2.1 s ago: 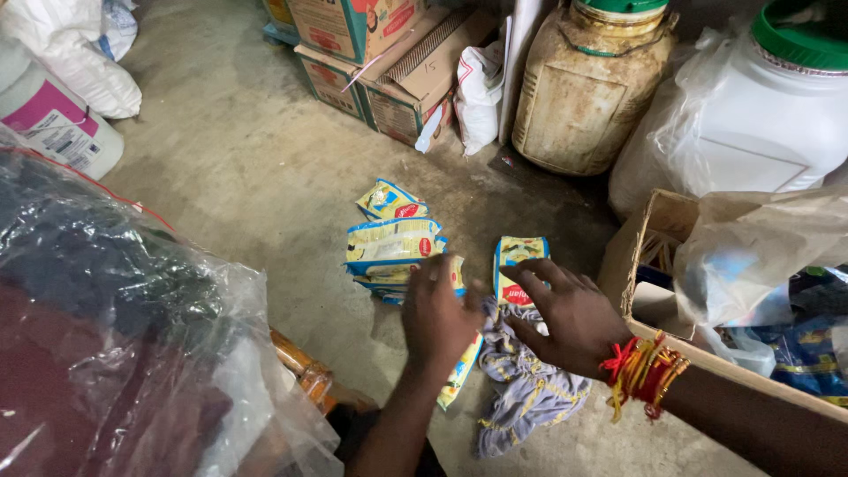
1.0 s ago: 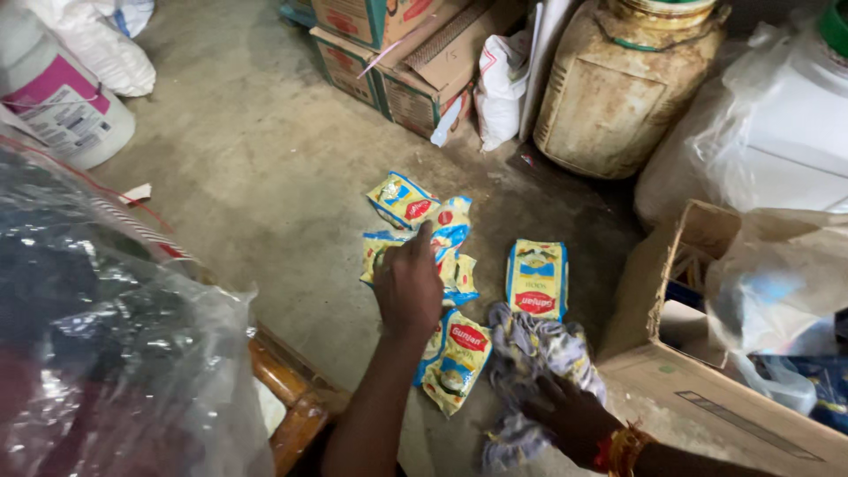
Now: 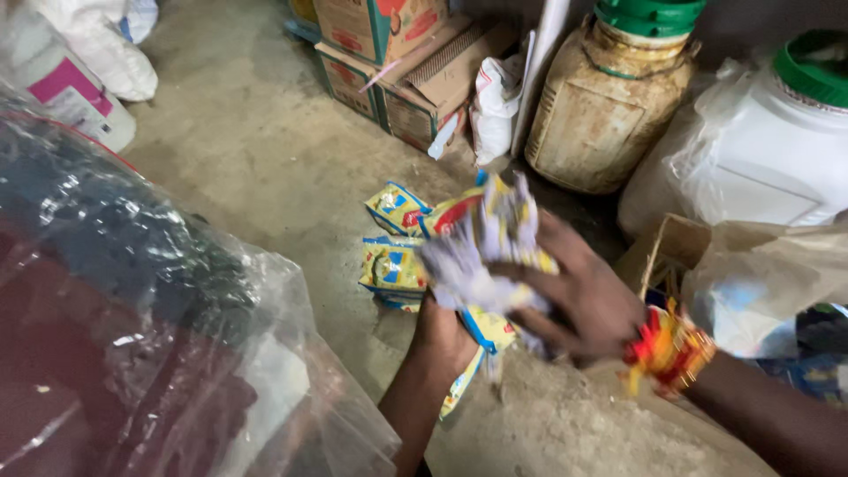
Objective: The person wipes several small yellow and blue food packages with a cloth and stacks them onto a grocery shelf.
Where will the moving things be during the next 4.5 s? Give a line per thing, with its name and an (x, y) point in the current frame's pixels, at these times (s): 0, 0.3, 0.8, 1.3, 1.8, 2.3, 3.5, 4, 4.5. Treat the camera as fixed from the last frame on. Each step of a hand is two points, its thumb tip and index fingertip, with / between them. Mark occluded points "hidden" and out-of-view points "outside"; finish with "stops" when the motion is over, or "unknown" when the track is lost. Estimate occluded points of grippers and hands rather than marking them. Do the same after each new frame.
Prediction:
purple and yellow cloth: (488, 258) (537, 297) (475, 275) (491, 264) (558, 260) (586, 248) (488, 261) (546, 282) (520, 271)
yellow and blue sooji packet: (464, 245) (480, 256) (469, 234) (467, 252) (518, 235) (513, 264) (473, 279) (478, 267) (481, 227)
left hand: (448, 255)/(480, 235) (442, 240)/(490, 230) (393, 243)/(461, 230) (436, 258)/(466, 236) (479, 263)/(461, 217) (501, 263)/(494, 226) (416, 237)/(468, 217) (410, 240)/(455, 220) (447, 242)/(463, 210)
right hand: (523, 313)/(502, 269) (573, 318)/(561, 276) (518, 338)/(491, 299) (497, 294)/(493, 203) (535, 285)/(557, 208) (569, 271)/(558, 254) (531, 305)/(492, 225) (554, 315)/(546, 245) (535, 298)/(531, 227)

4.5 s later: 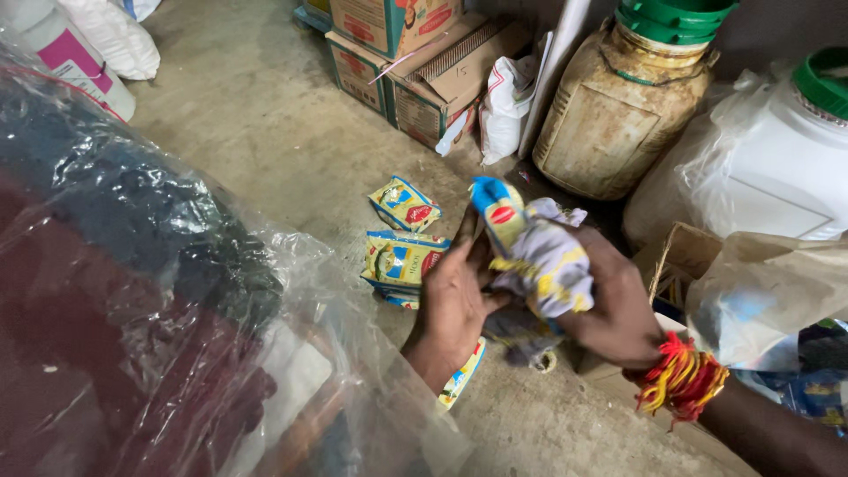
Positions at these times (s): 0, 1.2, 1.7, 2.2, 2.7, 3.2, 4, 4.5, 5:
purple and yellow cloth: (546, 272) (510, 266) (542, 305) (557, 351) (503, 332) (485, 299) (504, 393) (618, 278) hidden
yellow and blue sooji packet: (501, 225) (469, 251) (488, 264) (491, 272) (475, 254) (457, 236) (487, 260) outside hidden
left hand: (463, 240)/(479, 207) (465, 238)/(471, 222) (444, 226)/(493, 214) (428, 229)/(472, 215) (413, 231)/(459, 218) (421, 225)/(464, 213) (451, 229)/(458, 211) outside unknown
right hand: (550, 300)/(550, 227) (542, 318)/(508, 248) (534, 334)/(525, 252) (572, 402)/(543, 323) (542, 404)/(481, 341) (513, 313)/(489, 218) (618, 374)/(587, 341) outside unknown

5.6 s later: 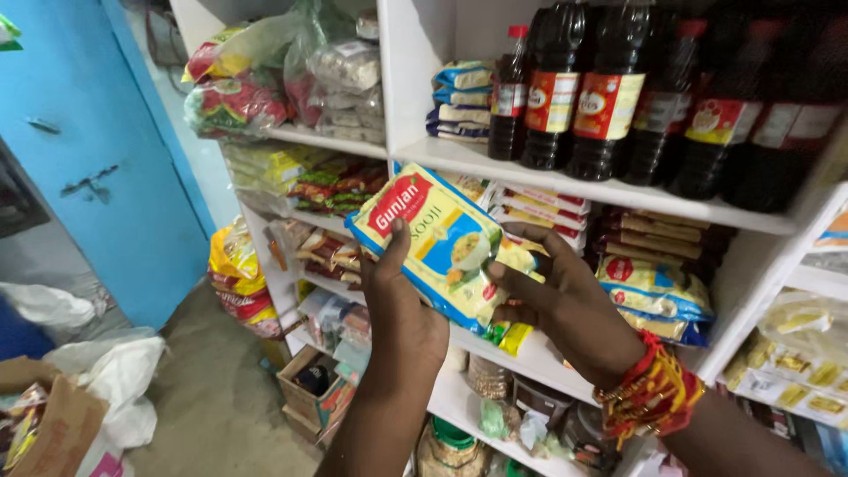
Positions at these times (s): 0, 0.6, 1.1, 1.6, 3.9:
yellow and blue sooji packet: (437, 248) (475, 64) (488, 13) (495, 43) hidden
left hand: (400, 222)/(397, 203) (438, 58)/(450, 56) (489, 0)/(464, 24) (493, 51)/(503, 52) (387, 404)/(381, 409)
right hand: (497, 271)/(498, 233) (517, 53)/(523, 50) (512, 17)/outside (554, 62)/(570, 43) (431, 421)/(427, 402)

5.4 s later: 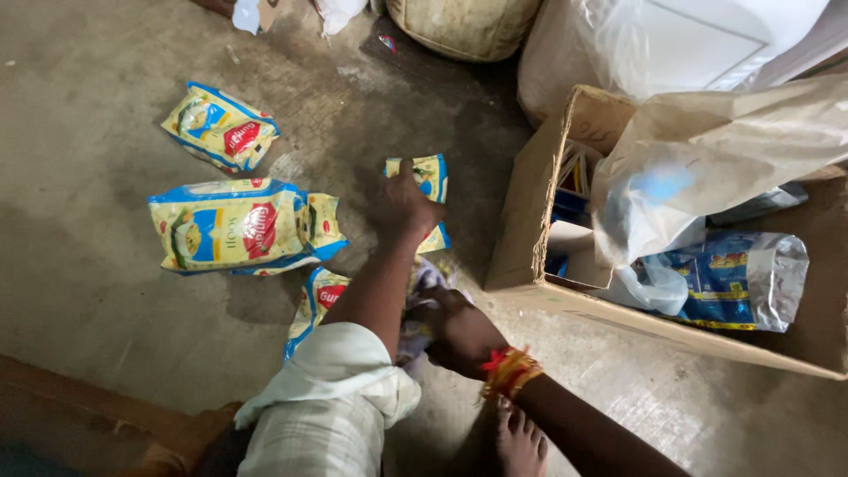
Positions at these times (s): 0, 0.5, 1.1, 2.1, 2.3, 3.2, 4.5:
purple and yellow cloth: (421, 311) (493, 227) (309, 330) hidden (104, 331) (181, 384) (241, 283)
yellow and blue sooji packet: (424, 199) (419, 138) (299, 148) (260, 170) (197, 51) (230, 138) (157, 138)
left hand: (438, 210)/(410, 160) (412, 154)/(433, 139) (221, 153)/(327, 127) (272, 132)/(314, 95) (273, 139)/(328, 98) (244, 154)/(302, 116) (214, 133)/(301, 100)
right hand: (432, 346)/(409, 314) (557, 224)/(541, 157) (417, 269)/(374, 227) (406, 102)/outside (370, 257)/(310, 132) (357, 328)/(291, 292) (366, 245)/(328, 124)

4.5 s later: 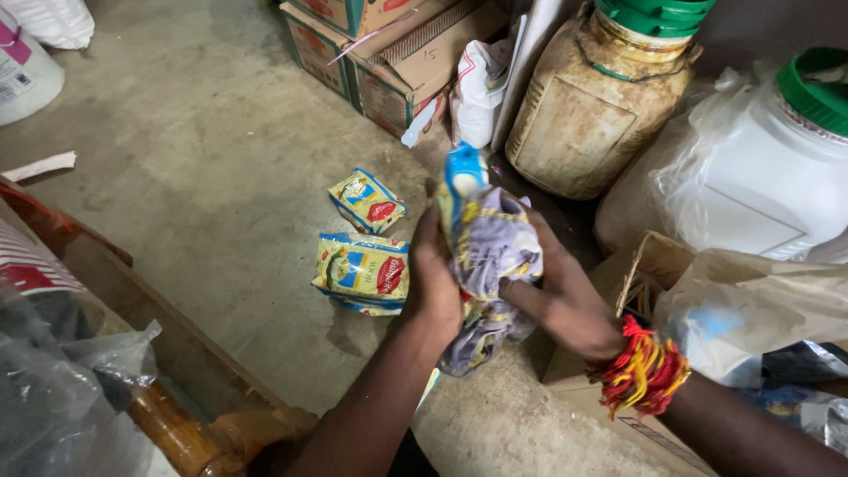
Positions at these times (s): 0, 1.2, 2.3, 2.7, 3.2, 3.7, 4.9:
purple and yellow cloth: (493, 265) (481, 192) (498, 269) (485, 216) (573, 236) (561, 243) (506, 228)
yellow and blue sooji packet: (462, 192) (490, 286) (451, 202) (455, 193) (516, 240) (482, 242) (457, 244)
left hand: (433, 199)/(487, 194) (459, 205)/(463, 187) (411, 197)/(459, 188) (415, 186)/(491, 171) (467, 204)/(450, 192) (463, 212)/(464, 198) (439, 207)/(447, 190)
right hand: (502, 291)/(499, 211) (496, 251)/(479, 154) (529, 315)/(495, 263) (499, 272)/(503, 172) (569, 243)/(545, 223) (561, 247)/(553, 228) (522, 270)/(514, 223)

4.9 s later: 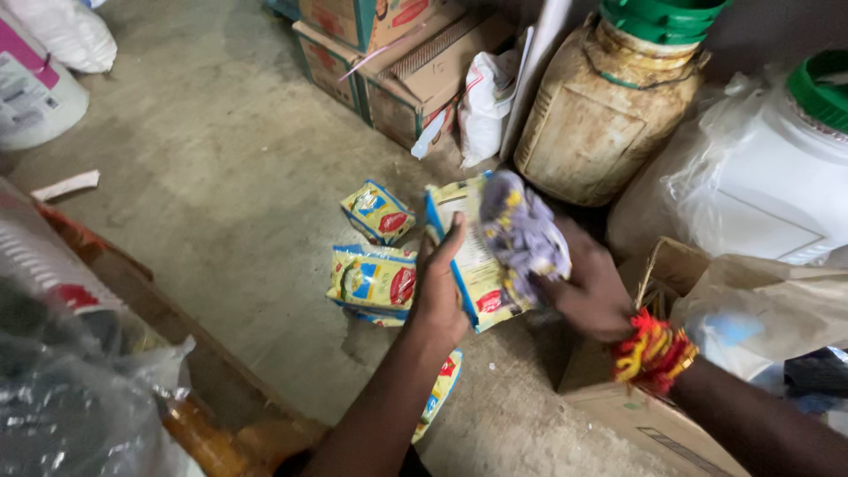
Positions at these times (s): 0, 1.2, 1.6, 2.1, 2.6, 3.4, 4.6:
purple and yellow cloth: (523, 236) (488, 244) (532, 311) (514, 402) hidden hidden hidden
yellow and blue sooji packet: (474, 252) (458, 225) (465, 255) (475, 229) outside hidden hidden
left hand: (457, 216)/(465, 198) (405, 217)/(465, 206) (408, 206)/(454, 199) (474, 209)/(458, 185) outside unknown
right hand: (539, 279)/(531, 231) (517, 332)/(463, 268) (591, 388)/(516, 355) (555, 284)/(555, 243) outside unknown

